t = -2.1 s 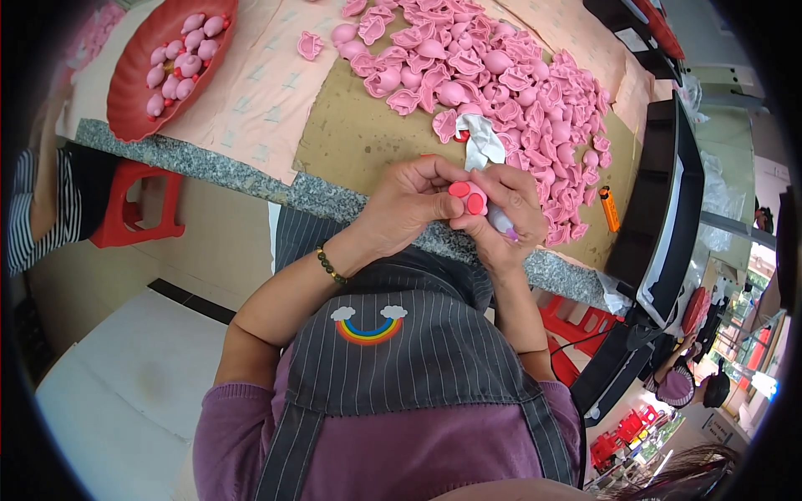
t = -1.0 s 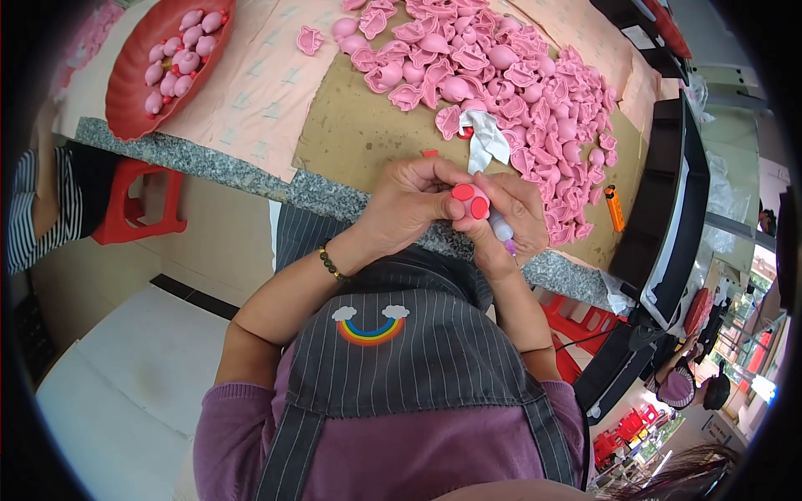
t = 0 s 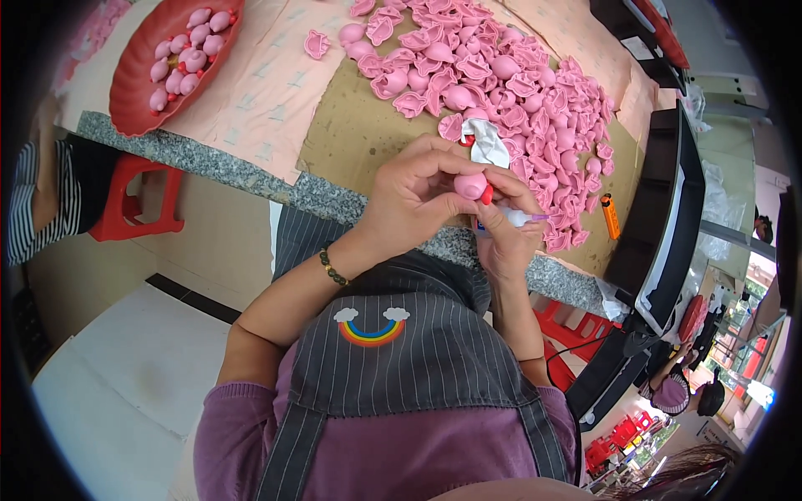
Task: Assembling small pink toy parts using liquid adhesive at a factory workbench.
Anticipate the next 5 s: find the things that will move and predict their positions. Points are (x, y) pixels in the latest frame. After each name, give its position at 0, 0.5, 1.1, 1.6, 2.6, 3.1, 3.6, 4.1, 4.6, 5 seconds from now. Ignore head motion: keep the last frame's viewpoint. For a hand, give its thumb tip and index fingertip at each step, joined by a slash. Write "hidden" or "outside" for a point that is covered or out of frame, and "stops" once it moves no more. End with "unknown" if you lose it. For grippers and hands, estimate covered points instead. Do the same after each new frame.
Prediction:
pink toy body with red feet: (472, 187) (471, 199) (481, 203) (470, 201) (469, 202) (471, 197) (468, 205) (466, 207) (470, 195) (474, 199)
glue bottle with purple nozzle: (510, 219) (510, 226) (514, 220) (514, 226) (513, 228) (512, 223) (500, 229) (498, 230) (508, 219) (506, 222)
left hand: (477, 211)/(478, 167) (464, 212)/(467, 190) (468, 211)/(472, 187) (464, 207)/(466, 190) (460, 203)/(465, 193) (462, 198)/(466, 186) (461, 209)/(468, 201) (459, 210)/(465, 204) (469, 208)/(476, 183) (464, 206)/(479, 186)
right hand: (482, 207)/(491, 170) (468, 210)/(482, 192) (487, 219)/(496, 197) (471, 218)/(488, 211) (471, 219)/(484, 214) (472, 216)/(487, 204) (459, 225)/(475, 197) (456, 224)/(473, 198) (478, 212)/(485, 184) (475, 216)/(482, 188)

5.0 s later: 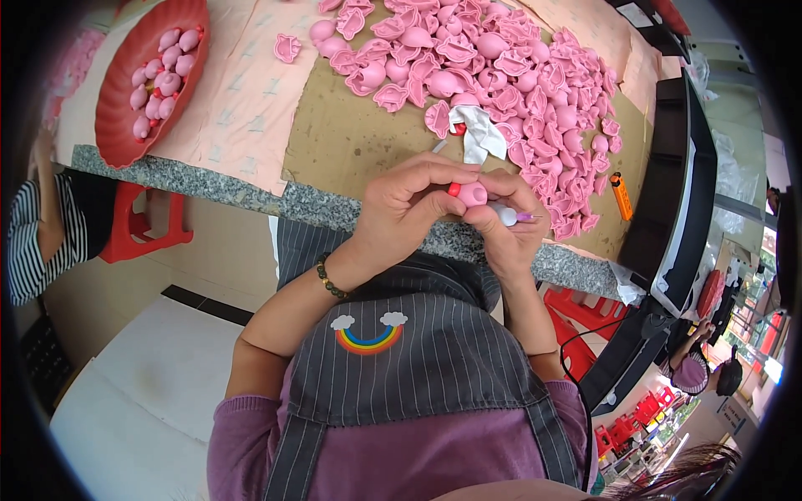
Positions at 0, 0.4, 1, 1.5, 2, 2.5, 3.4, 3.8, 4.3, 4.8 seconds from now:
pink toy body with red feet: (470, 193) (461, 192) (476, 205) (467, 200) (466, 202) (218, 80) hidden hidden hidden hidden
glue bottle with purple nozzle: (506, 215) (491, 219) (509, 217) (498, 216) (499, 211) (467, 236) (501, 187) (501, 169) (500, 171) (540, 185)
pink toy half shell: (287, 48) (287, 48) (287, 48) (287, 48) (287, 48) (287, 48) (349, 121) (406, 174) (412, 177) (480, 170)
red toy feet piece: (459, 129) (459, 129) (459, 129) (459, 129) (459, 129) (459, 129) (459, 129) (459, 129) (480, 142) (502, 157)
crumpled white tissue: (480, 134) (480, 134) (480, 134) (480, 134) (480, 134) (480, 134) (480, 134) (480, 122) (472, 137) (496, 125)
left hand: (460, 201)/(474, 178) (465, 209)/(470, 173) (469, 216)/(474, 187) (459, 217)/(467, 186) (447, 208)/(460, 194) (236, 87)/(216, 78) (340, 109)/(349, 102) (399, 167)/(406, 155) (405, 168)/(411, 154) (481, 165)/(487, 157)
right hand: (472, 211)/(479, 180) (483, 203)/(476, 174) (480, 217)/(476, 189) (465, 218)/(469, 183) (454, 216)/(465, 188) (435, 225)/(438, 193) (456, 184)/(469, 156) (480, 156)/(483, 133) (483, 160)/(483, 145) (516, 160)/(523, 144)

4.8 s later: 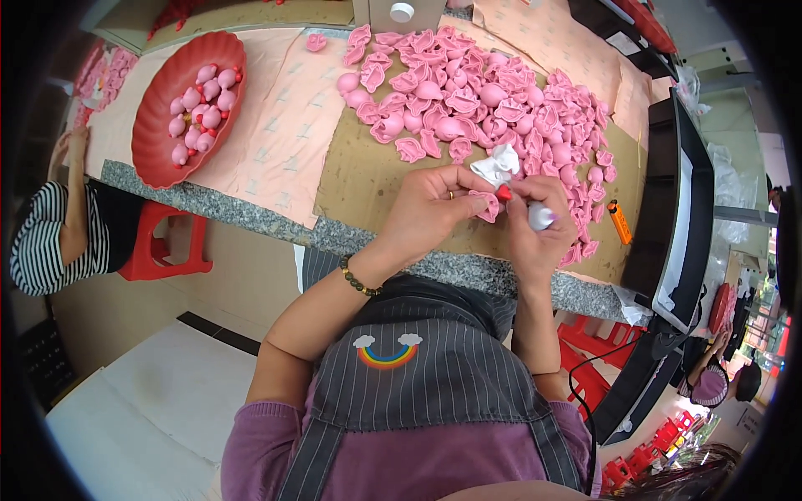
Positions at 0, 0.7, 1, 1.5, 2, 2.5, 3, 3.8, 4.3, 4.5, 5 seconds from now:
glue bottle with purple nozzle: (540, 215) (602, 224) (568, 230) (539, 236) (530, 233) (523, 229) (528, 242) (538, 226) (534, 218) (543, 245) (526, 249)
pink toy half shell: (486, 205) (536, 160) (506, 190) (493, 209) (490, 210) (488, 195) (490, 220) (464, 223) (448, 198) (453, 205) (456, 215)
red toy feet piece: (504, 193) (579, 192) (539, 204) (507, 216) (500, 214) (487, 208) (476, 223) (447, 214) (433, 200) (438, 205) (442, 213)
crumpled white tissue: (497, 165) (560, 145) (550, 148) stops
left hand: (487, 201)/(492, 194) (538, 152)/(544, 141) (502, 190)/(511, 172) (483, 214)/(495, 197) (476, 206)/(489, 200) (479, 210)/(488, 181) (468, 233)/(480, 210) (463, 226)/(473, 202) (440, 208)/(451, 179) (440, 214)/(454, 190) (446, 224)/(457, 200)
right hand: (518, 195)/(523, 180) (573, 194)/(594, 182) (529, 212)/(543, 193) (499, 226)/(512, 200) (491, 222)/(502, 201) (505, 215)/(511, 197) (493, 225)/(494, 209) (506, 240)/(518, 194) (526, 225)/(533, 203) (524, 252)/(543, 230) (500, 252)/(525, 235)

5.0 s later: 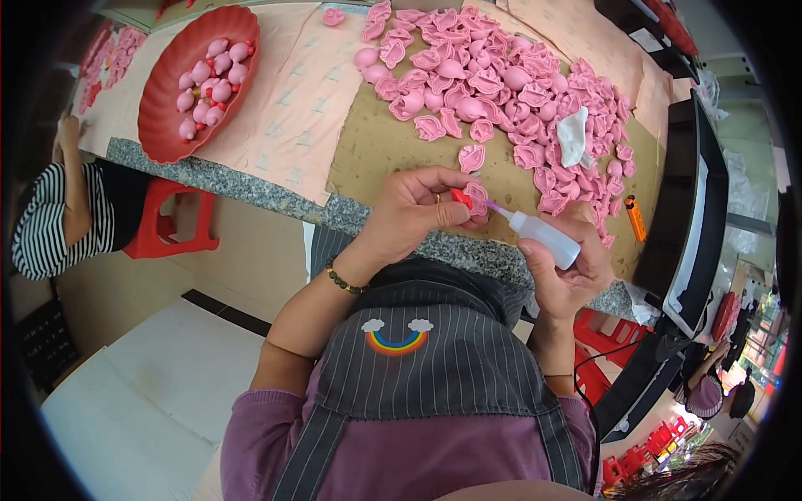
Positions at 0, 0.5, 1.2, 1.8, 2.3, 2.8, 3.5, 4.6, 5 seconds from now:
pink toy half shell: (475, 199) (476, 201) (477, 203) (478, 202) (475, 200) (473, 195) (466, 185) stops
left hand: (464, 208)/(476, 185) (464, 212)/(476, 188) (464, 213)/(476, 187) (466, 215)/(477, 188) (464, 214)/(475, 181) (462, 212)/(472, 175) (459, 203)/(467, 164) stops

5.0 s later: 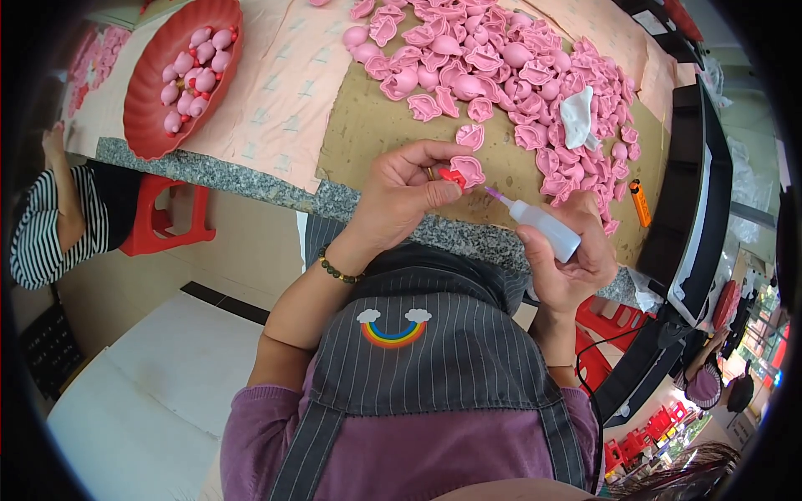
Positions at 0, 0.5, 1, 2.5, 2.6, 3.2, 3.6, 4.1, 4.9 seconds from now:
glue bottle with purple nozzle: (545, 230) (552, 235) (544, 234) (545, 230) (555, 230) (651, 198) (648, 168) (582, 206) (556, 221)
pink toy half shell: (467, 170) (468, 169) (469, 172) (476, 180) (479, 179) (463, 175) (463, 177) (506, 192) (495, 187)
red toy feet piece: (452, 177) (452, 176) (454, 178) (461, 189) (465, 188) (447, 181) (445, 180) (488, 194) (484, 189)
pink toy half shell: hidden hidden hidden hidden hidden (623, 170) (641, 153) (532, 190) (518, 194)
left hand: (456, 189)/(465, 147) (451, 185)/(467, 148) (454, 188)/(468, 149) (465, 208)/(476, 162) (466, 206)/(477, 159) (453, 195)/(463, 156) (445, 186)/(458, 157) (494, 208)/(503, 169) (485, 200)/(496, 166)
right hand: (521, 228)/(546, 214) (527, 231)/(550, 219) (520, 233)/(544, 218) (518, 228)/(545, 213) (529, 231)/(553, 213) (635, 178)/(640, 174) (635, 156)/(642, 151) (541, 194)/(549, 172) (513, 210)/(538, 190)

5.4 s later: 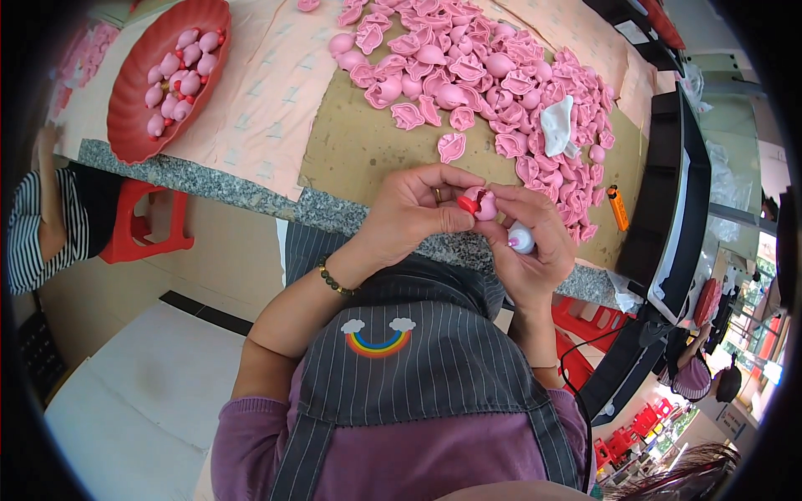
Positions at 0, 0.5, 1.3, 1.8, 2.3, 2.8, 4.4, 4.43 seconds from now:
glue bottle with purple nozzle: (520, 238) (517, 241) (513, 236) (504, 229) (501, 234) (496, 223) (488, 221) (488, 223)
pink toy half shell: (474, 198) (474, 199) (475, 214) (470, 205) (466, 207) (463, 194) (459, 182) (459, 183)
red toy feet piece: (467, 204) (469, 207) (485, 226) (477, 215) (472, 214) (468, 196) (463, 183) (463, 184)
pink toy half shell: (486, 205) (483, 208) (485, 215) (481, 208) (477, 210) (473, 196) (468, 185) (468, 186)
left hand: (468, 218)/(479, 183) (470, 220)/(481, 188) (471, 226)/(478, 199) (467, 212)/(473, 192) (459, 216)/(466, 193) (453, 198)/(466, 180) (448, 182)/(462, 171) (448, 182)/(462, 171)
right hand: (485, 220)/(501, 204) (479, 221)/(498, 207) (468, 234)/(489, 201) (457, 234)/(486, 191) (451, 233)/(482, 191) (447, 221)/(481, 183) (450, 205)/(475, 203) (450, 206)/(475, 203)

